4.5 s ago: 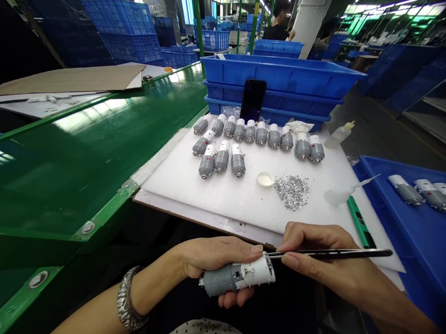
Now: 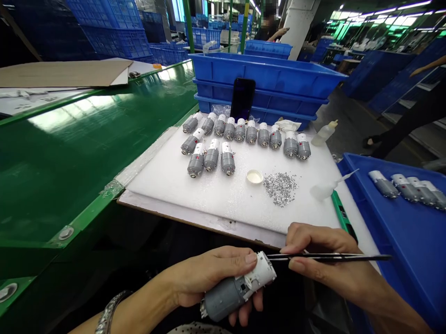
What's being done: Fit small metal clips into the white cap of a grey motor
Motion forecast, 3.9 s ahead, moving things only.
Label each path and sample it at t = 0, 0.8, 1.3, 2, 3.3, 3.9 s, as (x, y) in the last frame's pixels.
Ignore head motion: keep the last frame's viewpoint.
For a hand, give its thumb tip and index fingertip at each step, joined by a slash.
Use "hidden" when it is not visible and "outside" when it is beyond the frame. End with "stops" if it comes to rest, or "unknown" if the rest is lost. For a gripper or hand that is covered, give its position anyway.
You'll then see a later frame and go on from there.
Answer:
grey motor with white cap: (238, 288) (236, 292) (233, 288) (233, 275) (290, 302) hidden
long black metal tweezers: (329, 257) (317, 250) (321, 260) (353, 265) outside hidden
left hand: (260, 257)/(263, 283) (265, 268)/(260, 293) (260, 265)/(249, 284) (253, 244)/(256, 271) (327, 306)/(291, 268) (322, 291)/(299, 268)
right hand: (288, 260)/(286, 261) (279, 269)/(281, 270) (276, 265)/(283, 277) (292, 258)/(291, 260) outside/(280, 305) unknown

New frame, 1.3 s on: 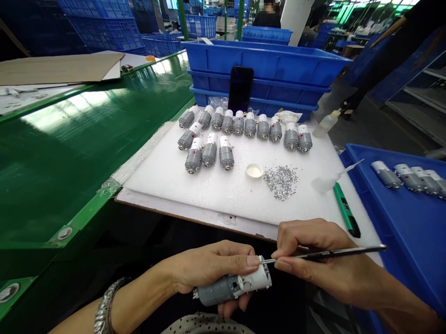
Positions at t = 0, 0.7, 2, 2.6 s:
grey motor with white cap: (233, 284) (234, 271) (292, 297) hidden
long black metal tweezers: (324, 254) (357, 260) outside hidden
left hand: (261, 260)/(250, 279) (254, 239)/(257, 266) (331, 301)/(292, 263) (324, 286)/(300, 263)
right hand: (277, 260)/(285, 272) (294, 253)/(293, 255) outside/(282, 299) unknown

